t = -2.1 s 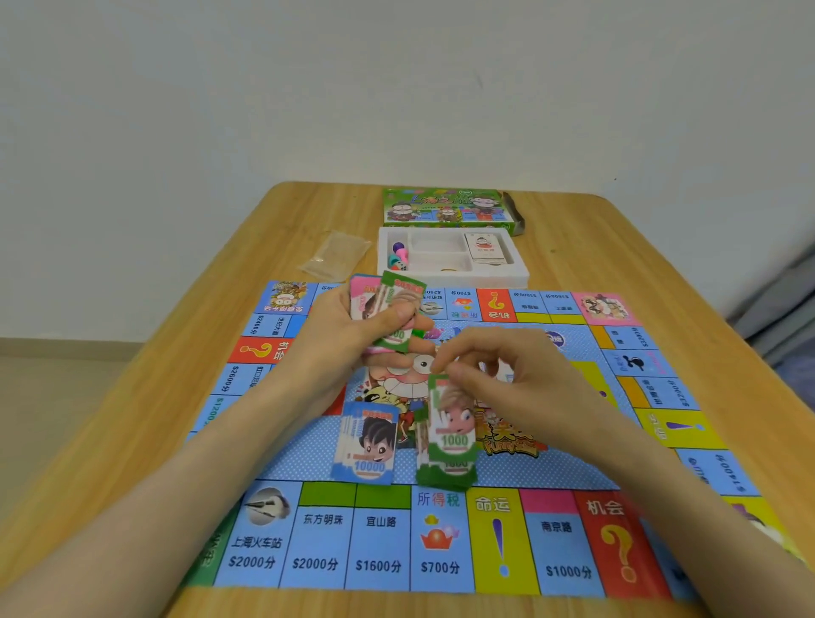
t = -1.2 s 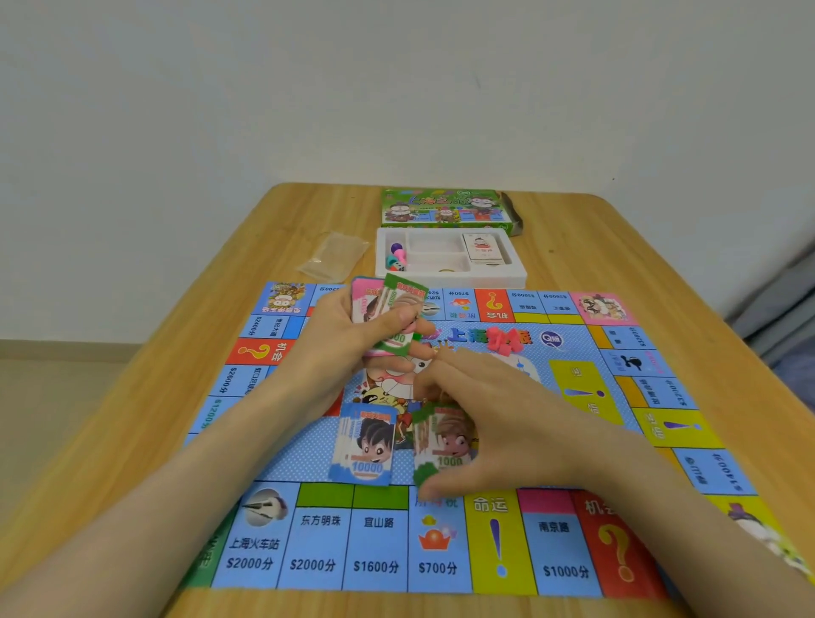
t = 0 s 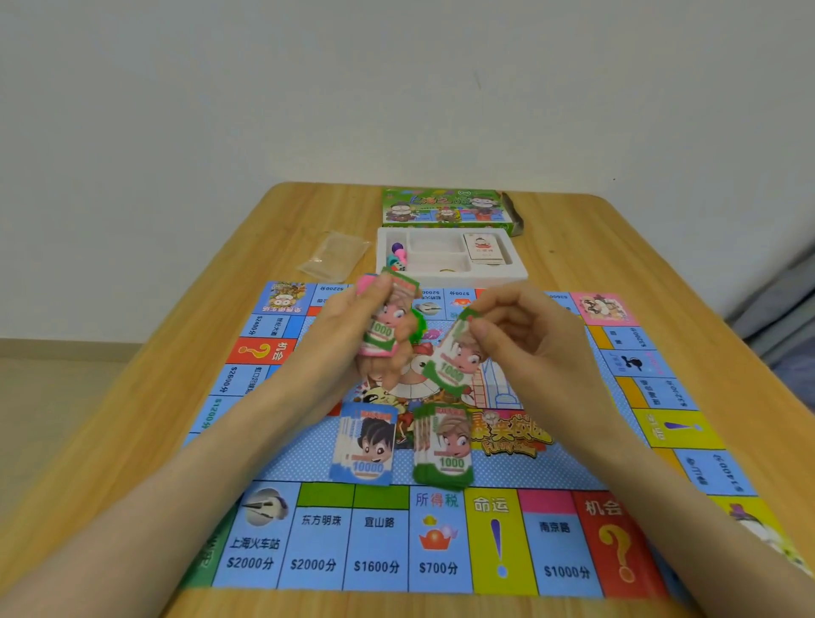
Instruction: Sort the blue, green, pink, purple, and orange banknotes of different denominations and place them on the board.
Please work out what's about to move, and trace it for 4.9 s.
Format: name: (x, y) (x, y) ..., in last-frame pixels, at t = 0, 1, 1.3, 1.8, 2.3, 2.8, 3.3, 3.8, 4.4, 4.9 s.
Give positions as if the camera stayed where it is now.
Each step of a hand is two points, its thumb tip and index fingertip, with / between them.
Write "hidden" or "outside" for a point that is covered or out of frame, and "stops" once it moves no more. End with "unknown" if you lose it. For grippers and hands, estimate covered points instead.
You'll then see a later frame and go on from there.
stack of play banknotes: (385, 313) (376, 305) (376, 306) (395, 322) (406, 335) (391, 323) (389, 323) (388, 322) (418, 334) (418, 343)
green 1000 banknote: (457, 352) (452, 444) (450, 443) (444, 441) (444, 441) hidden hidden hidden hidden hidden
green 1000 banknote: (388, 308) (379, 300) (379, 301) (413, 317) (443, 352) (443, 424) (442, 436) (444, 440) (442, 447) (442, 447)
pink 5000 banknote: hidden hidden hidden hidden hidden hidden hidden hidden (431, 336) (446, 345)
left hand: (399, 275)/(419, 298) (382, 281)/(409, 292) (385, 281)/(409, 293) (420, 308)/(436, 307) (439, 338)/(446, 339) (414, 290)/(434, 319) (414, 291)/(434, 319) (414, 290)/(431, 317) (441, 344)/(460, 325) (448, 359)/(455, 340)
right hand: (465, 321)/(465, 313) (417, 415)/(435, 399) (429, 492)/(409, 412) (439, 346)/(460, 357) (454, 329)/(459, 325) (428, 386)/(423, 396) (419, 400)/(411, 392) (423, 484)/(394, 401) (456, 325)/(466, 320) (464, 329)/(463, 311)

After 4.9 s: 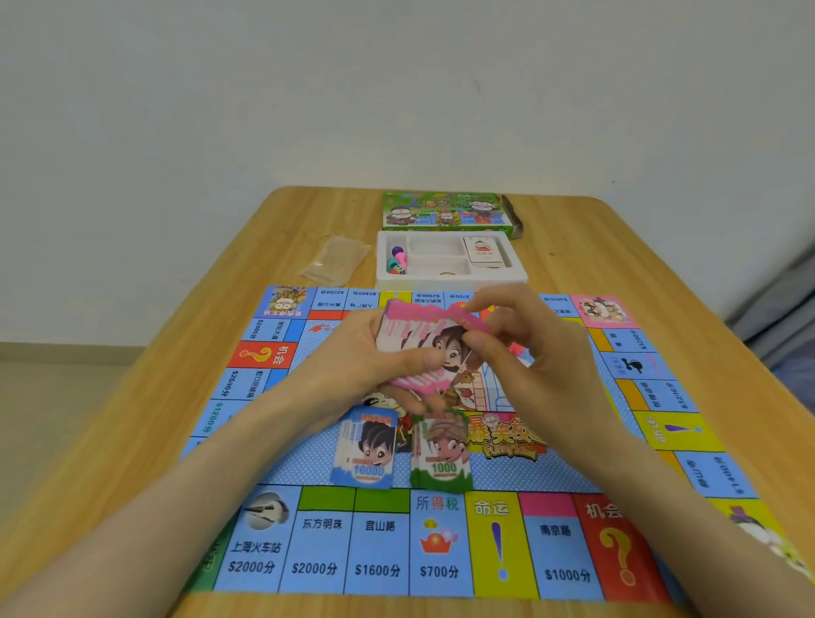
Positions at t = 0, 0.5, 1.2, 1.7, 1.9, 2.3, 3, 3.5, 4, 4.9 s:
stack of play banknotes: (418, 347) (409, 329) (441, 267) (488, 315) (478, 319) (457, 305) (437, 294) stops
pink 5000 banknote: (446, 349) (497, 396) (535, 461) (529, 472) (529, 472) (529, 472) (529, 472) (529, 472) hidden hidden
pink 5000 banknote: hidden (420, 335) (458, 270) (507, 319) (505, 326) (515, 315) (527, 443) (530, 459) (524, 466) (521, 461)
left hand: (448, 363)/(455, 343) (433, 334)/(444, 323) (468, 260)/(478, 255) (522, 320)/(524, 299) (521, 331)/(516, 301) (476, 280)/(493, 285) (452, 266)/(467, 282) stops
right hand: (464, 332)/(462, 315) (508, 380)/(507, 386) (508, 447)/(514, 430) (540, 247)/(516, 292) (503, 277)/(523, 288) (509, 286)/(512, 273) (476, 419)/(484, 416) (469, 432)/(470, 430) (482, 418)/(477, 418) (480, 463)/(509, 432)

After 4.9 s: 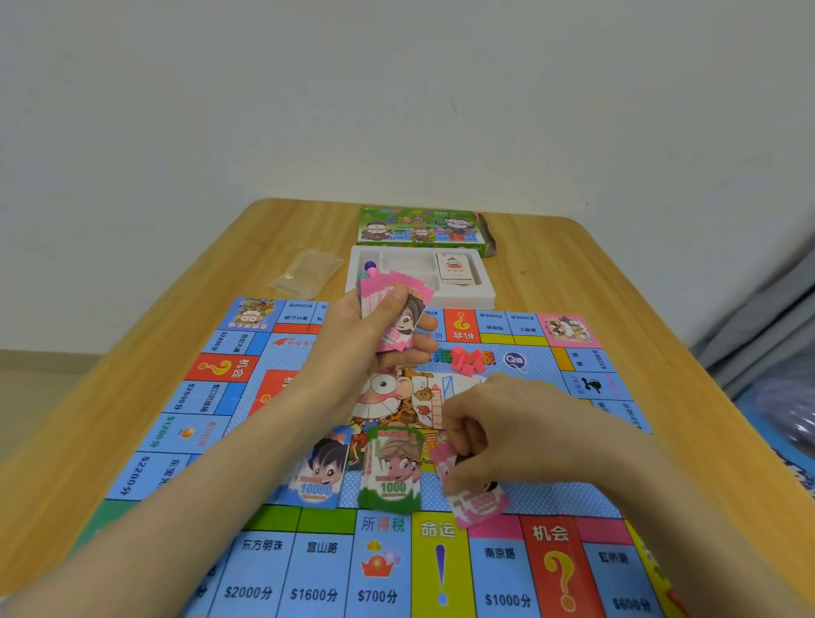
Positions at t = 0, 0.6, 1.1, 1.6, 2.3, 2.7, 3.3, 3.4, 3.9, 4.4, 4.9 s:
stack of play banknotes: (392, 310) (413, 330) (422, 336) (396, 322) (399, 323) (399, 322) (424, 348) (423, 349) (406, 332) (398, 326) (401, 328)
pink 5000 banknote: (404, 316) (427, 338) (438, 345) (485, 397) (469, 472) (469, 476) (469, 476) (469, 476) (469, 476) hidden hidden
pink 5000 banknote: hidden hidden hidden hidden hidden hidden (431, 353) (432, 354) (473, 362) (471, 471) (469, 474)
left hand: (408, 282)/(422, 299) (441, 316)/(445, 305) (449, 317)/(456, 317) (424, 297)/(431, 300) (427, 300)/(434, 301) (429, 299)/(435, 300) (465, 350)/(468, 331) (465, 344)/(473, 335) (431, 304)/(442, 316) (425, 296)/(433, 309) (426, 297)/(435, 318)
right hand: (431, 482)/(462, 451) (439, 373)/(465, 398) (449, 337)/(462, 344) (475, 353)/(470, 366) (430, 441)/(459, 437) (437, 447)/(465, 426) (448, 328)/(461, 332) (452, 327)/(468, 334) (479, 322)/(471, 328) (447, 433)/(457, 434) (441, 437)/(458, 430)

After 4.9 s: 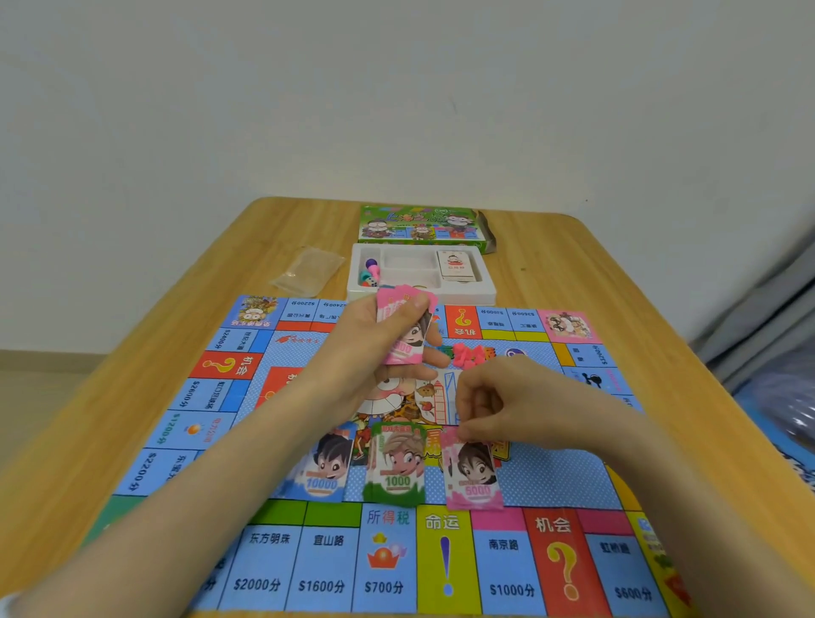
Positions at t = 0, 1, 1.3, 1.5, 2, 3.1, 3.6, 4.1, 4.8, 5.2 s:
stack of play banknotes: (404, 325) (421, 325) (432, 337) (430, 335) (399, 310) (402, 312) (419, 330) (437, 345) (413, 321) (413, 321)
pink 5000 banknote: hidden (436, 327) (453, 344) (460, 342) (482, 388) (472, 469) (470, 469) (470, 469) hidden hidden
pink 5000 banknote: hidden hidden hidden hidden (409, 311) (412, 314) (433, 334) (459, 351) (478, 454) (469, 465)
left hand: (428, 293)/(438, 315) (452, 326)/(463, 308) (465, 338)/(476, 320) (459, 332)/(472, 313) (427, 298)/(435, 290) (430, 299)/(439, 291) (455, 331)/(457, 313) (460, 326)/(478, 322) (432, 298)/(449, 308) (433, 298)/(451, 308)
right hand: (444, 432)/(460, 425) (457, 316)/(469, 334) (458, 321)/(474, 318) (470, 315)/(465, 310) (467, 347)/(472, 370) (440, 430)/(459, 415) (437, 389)/(464, 393) (468, 324)/(481, 325) (462, 407)/(473, 414) (453, 422)/(476, 417)

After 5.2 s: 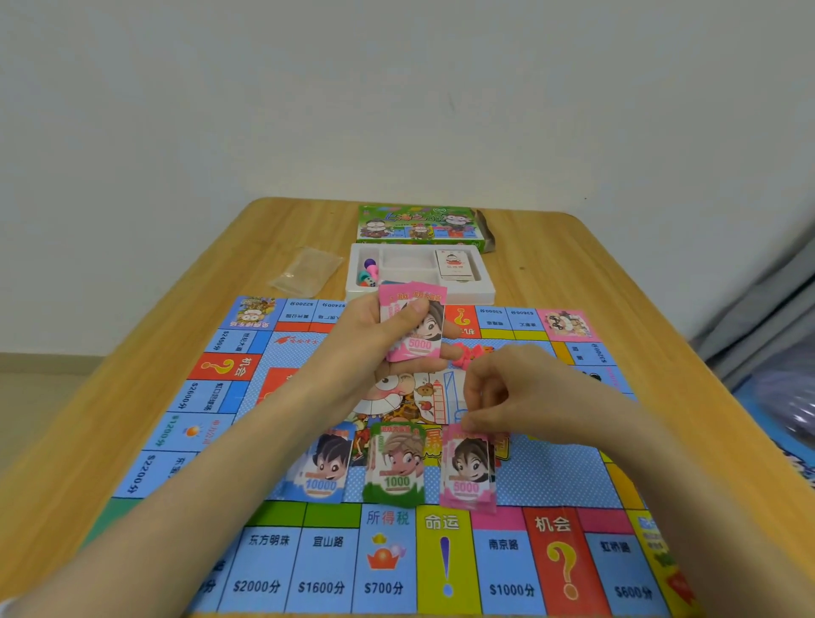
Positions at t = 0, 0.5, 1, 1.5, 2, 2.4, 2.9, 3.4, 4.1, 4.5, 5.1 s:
stack of play banknotes: (411, 321) (412, 321) (417, 325) (437, 347) (410, 322) (413, 325) (414, 326) (413, 325) (412, 324) (424, 335) (420, 337)
pink 5000 banknote: (422, 322) (421, 324) (427, 329) (452, 354) (478, 443) (479, 461) (480, 464) (472, 470) stops
pink 5000 banknote: hidden hidden hidden hidden (413, 322) (416, 325) (417, 326) (416, 325) (420, 325) (438, 337) (470, 338)
left hand: (431, 298)/(449, 307) (431, 298)/(449, 309) (438, 306)/(452, 312) (462, 340)/(482, 327) (435, 306)/(450, 308) (436, 308)/(454, 305) (438, 309)/(455, 308) (437, 307)/(455, 308) (440, 313)/(452, 305) (458, 336)/(470, 318) (453, 322)/(467, 325)
right hand: (452, 422)/(475, 417) (447, 456)/(447, 419) (442, 407)/(463, 406) (460, 327)/(472, 331) (473, 416)/(476, 407) (446, 431)/(469, 429) (450, 459)/(453, 404) (475, 515)/(445, 434) (446, 388)/(472, 384) (449, 330)/(464, 326) (483, 305)/(484, 305)

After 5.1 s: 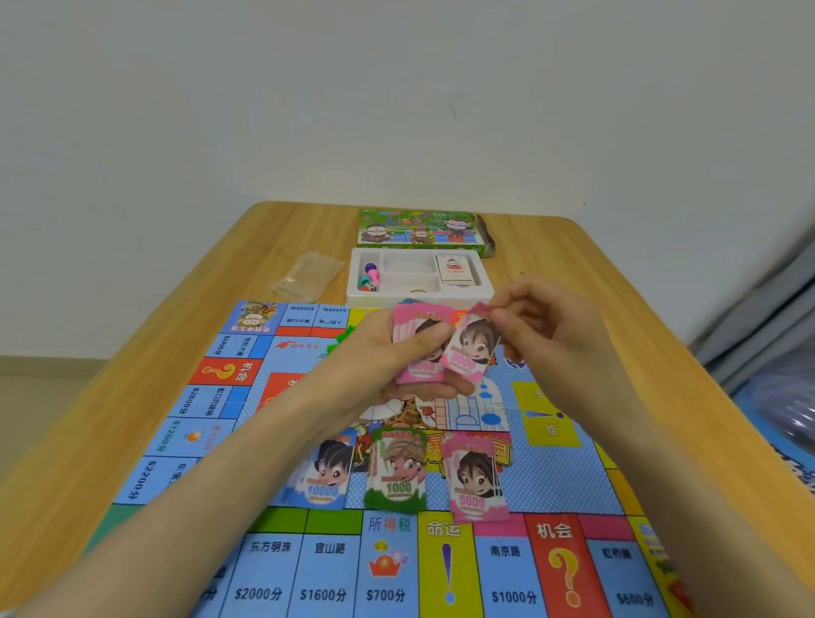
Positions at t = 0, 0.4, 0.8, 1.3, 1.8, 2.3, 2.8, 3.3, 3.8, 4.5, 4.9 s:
stack of play banknotes: (422, 343) (403, 330) (404, 330) (403, 331) (406, 333) (405, 333) (410, 335) (426, 364) (398, 333) (398, 324) (401, 327)
pink 5000 banknote: (471, 344) (485, 428) (482, 473) (479, 476) (478, 476) (477, 475) (478, 472) (478, 472) (478, 472) hidden hidden
pink 5000 banknote: hidden hidden hidden hidden hidden hidden (413, 335) (436, 365) (479, 383) (476, 473) (476, 473)
left hand: (455, 327)/(468, 330) (431, 310)/(440, 326) (434, 311)/(442, 326) (434, 312)/(443, 326) (435, 312)/(444, 328) (436, 313)/(446, 329) (441, 316)/(449, 329) (472, 368)/(478, 362) (412, 272)/(432, 328) (413, 307)/(429, 314) (418, 305)/(434, 312)
right hand: (485, 311)/(485, 311) (470, 391)/(473, 400) (449, 432)/(466, 432) (478, 533)/(432, 447) (471, 514)/(439, 473) (459, 509)/(436, 479) (448, 451)/(464, 430) (446, 347)/(463, 345) (485, 343)/(479, 350) (452, 439)/(466, 430) (441, 444)/(464, 419)

